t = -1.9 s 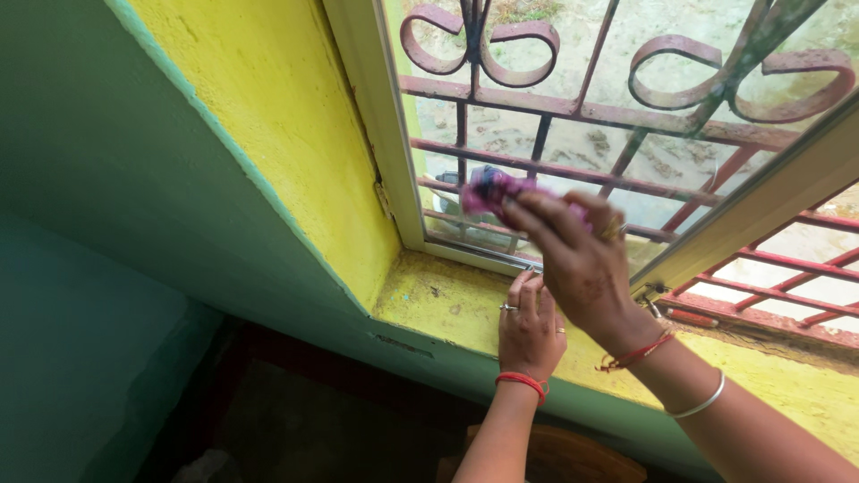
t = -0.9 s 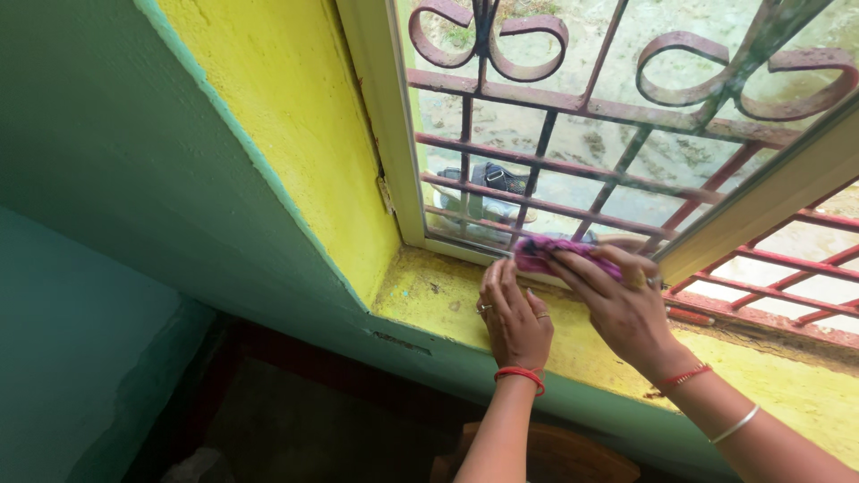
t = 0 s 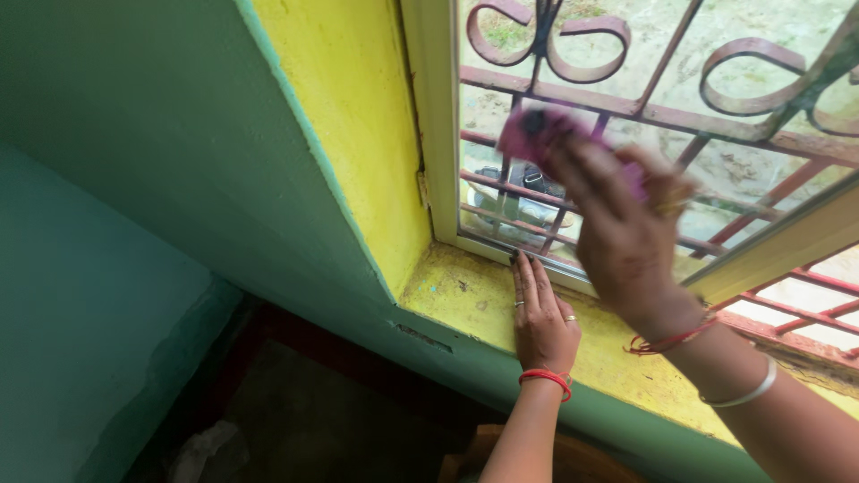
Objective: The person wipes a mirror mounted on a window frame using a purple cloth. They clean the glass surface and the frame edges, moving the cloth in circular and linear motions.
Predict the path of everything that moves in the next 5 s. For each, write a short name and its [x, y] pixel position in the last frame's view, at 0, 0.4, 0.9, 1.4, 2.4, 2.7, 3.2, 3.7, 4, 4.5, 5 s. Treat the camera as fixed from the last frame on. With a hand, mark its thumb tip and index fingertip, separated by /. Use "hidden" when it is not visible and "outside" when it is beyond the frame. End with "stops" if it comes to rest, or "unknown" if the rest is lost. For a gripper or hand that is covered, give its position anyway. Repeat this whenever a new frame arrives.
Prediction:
purple striped cloth: [553, 144] [513, 160] [480, 198] [448, 98] [500, 246] [541, 254] [615, 326] [737, 186] outside hidden hidden
left hand: [557, 298]/[532, 256] [554, 302]/[532, 260] [553, 303]/[535, 273] [548, 304]/[526, 261] [565, 308]/[552, 290] [591, 323]/[563, 288] [605, 309]/[594, 290] [687, 135]/[708, 98] outside unknown
right hand: [598, 192]/[558, 155] [556, 195]/[506, 162] [492, 224]/[457, 197] [489, 144]/[451, 117] [490, 277]/[487, 268] [525, 281]/[522, 274] [588, 295]/[595, 286] [798, 139]/[818, 86] outside unknown

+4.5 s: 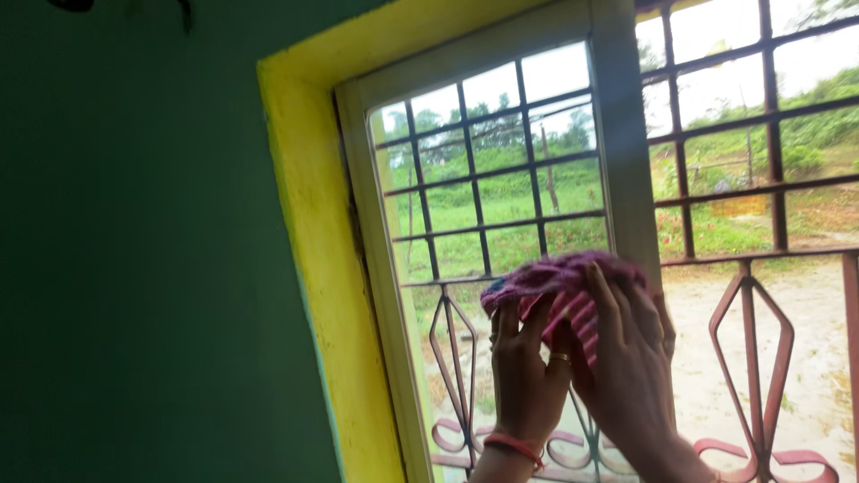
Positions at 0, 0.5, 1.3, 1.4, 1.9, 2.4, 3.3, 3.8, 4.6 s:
purple striped cloth: [561, 291] [593, 244] [597, 313] [594, 286] [562, 256] [567, 378] outside outside [513, 420]
left hand: [561, 332]/[554, 291] [603, 301]/[600, 258] [611, 369]/[611, 331] [599, 335]/[597, 295] [567, 310]/[562, 272] [534, 432]/[537, 395] outside outside [474, 468]/[475, 429]
right hand: [561, 336]/[595, 267] [604, 297]/[623, 245] [614, 352]/[627, 302] [606, 310]/[622, 263] [574, 300]/[568, 251] [549, 429]/[536, 380] outside outside [491, 436]/[469, 406]

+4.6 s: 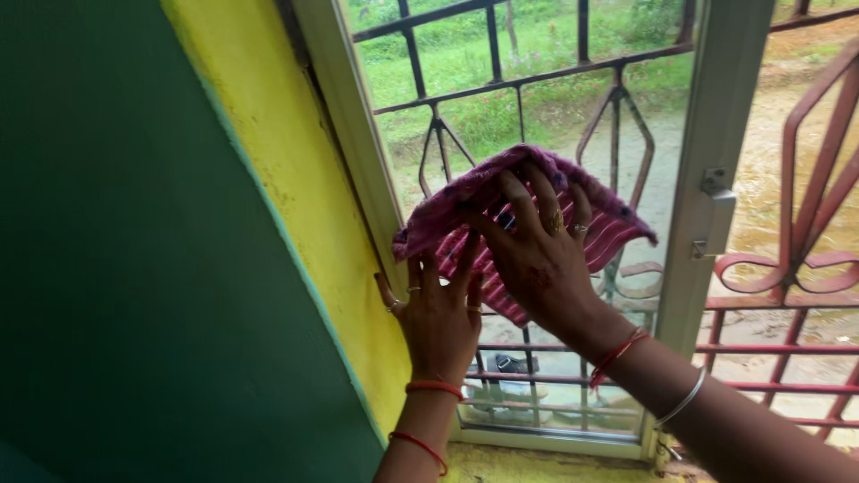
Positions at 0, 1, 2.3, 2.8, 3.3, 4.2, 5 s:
purple striped cloth: [521, 221] [474, 81] outside outside outside outside outside
left hand: [475, 278]/[475, 238] [454, 183]/[412, 127] outside [436, 5]/outside [409, 33]/outside [393, 42]/outside [396, 89]/[320, 14]
right hand: [495, 242]/[468, 213] [421, 134]/[396, 84] outside outside outside outside [325, 5]/outside

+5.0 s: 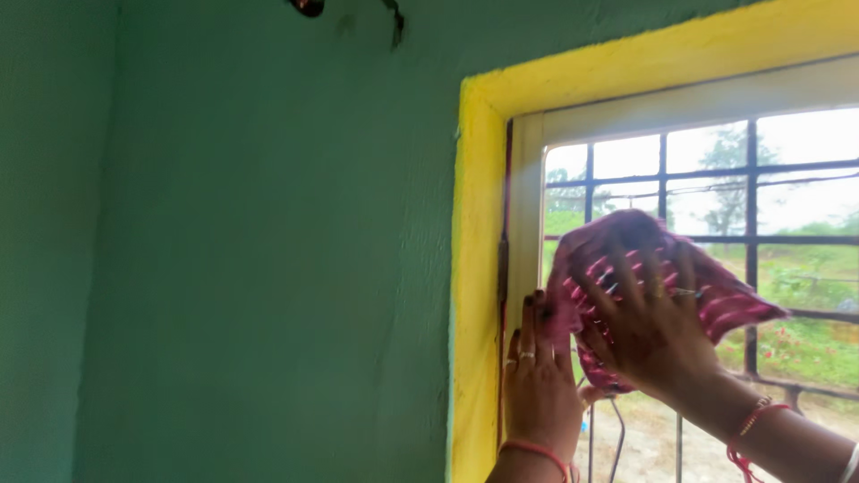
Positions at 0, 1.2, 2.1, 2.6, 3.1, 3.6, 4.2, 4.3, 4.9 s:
purple striped cloth: [642, 288] [577, 331] [772, 362] outside outside outside outside outside [759, 328]
left hand: [601, 388]/[552, 313] [620, 478]/[543, 385] outside/[575, 383] outside/[701, 414] outside/[708, 415] outside/[716, 421] outside/[701, 451] outside/[702, 450] outside/[663, 444]
right hand: [579, 324]/[574, 257] [559, 372]/[520, 323] [698, 419]/[696, 348] [787, 320]/[818, 243] [813, 275]/outside [818, 434]/outside outside outside/[766, 461] [667, 365]/[680, 283]

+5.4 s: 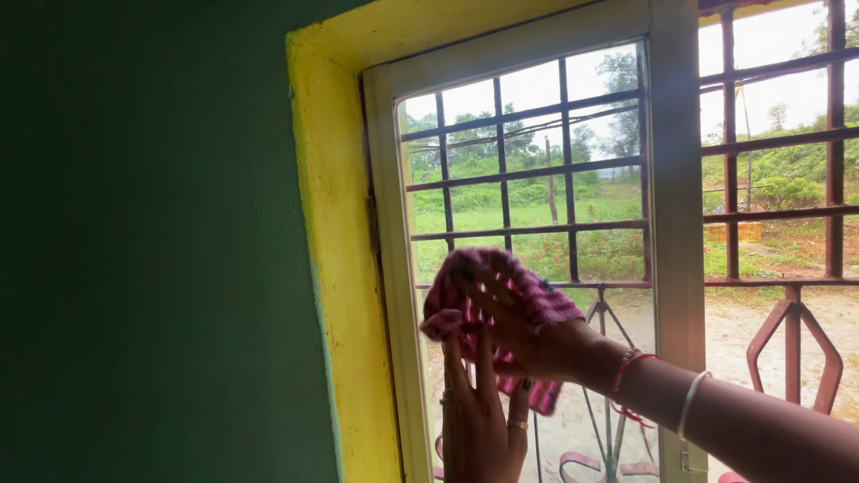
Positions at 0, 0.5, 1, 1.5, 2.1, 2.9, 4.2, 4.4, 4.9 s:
purple striped cloth: [497, 315] [523, 236] [571, 315] [604, 218] [526, 332] [488, 325] [574, 406] [567, 330] [563, 261]
left hand: [525, 381]/[479, 329] [514, 282]/[487, 240] [567, 364]/[525, 309] [568, 271]/[542, 223] [495, 370]/[459, 318] [507, 401]/[478, 346] [511, 401]/[558, 405] [529, 344]/[550, 323] [509, 314]/[519, 276]
right hand: [478, 355]/[442, 306] [501, 267]/[469, 252] [561, 367]/[532, 308] [567, 263]/[548, 207] [536, 386]/[504, 315] [491, 370]/[441, 331] [564, 457]/[563, 382] [545, 379]/[555, 293] [528, 329]/[522, 245]

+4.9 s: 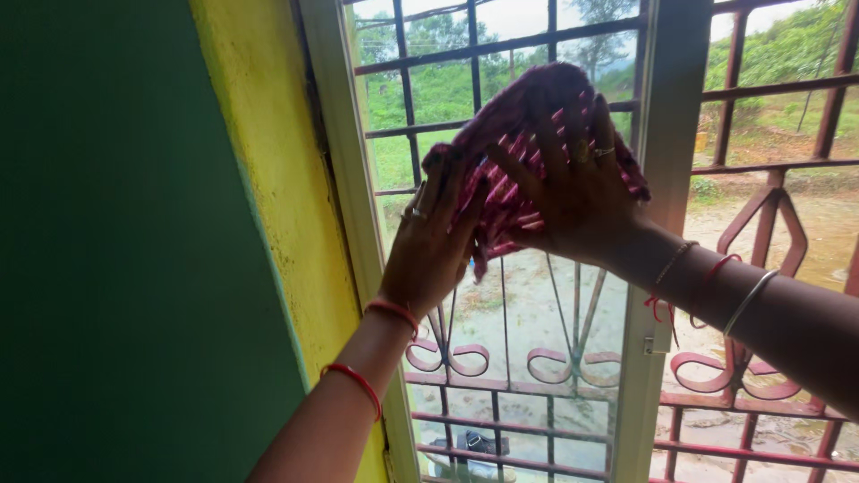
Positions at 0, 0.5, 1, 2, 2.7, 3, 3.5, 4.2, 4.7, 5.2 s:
purple striped cloth: [534, 161] [454, 218] [445, 334] [561, 341] outside [562, 459] [554, 458] outside outside outside
left hand: [473, 225]/[485, 180] [454, 299]/[417, 250] [448, 401]/[432, 364] [535, 406]/[538, 376] outside outside/[543, 463] outside/[532, 463] outside outside outside
right hand: [493, 240]/[489, 144] [442, 304]/[405, 219] [445, 404]/[420, 344] [547, 373]/[563, 339] outside outside/[571, 460] outside/[550, 466] outside outside outside

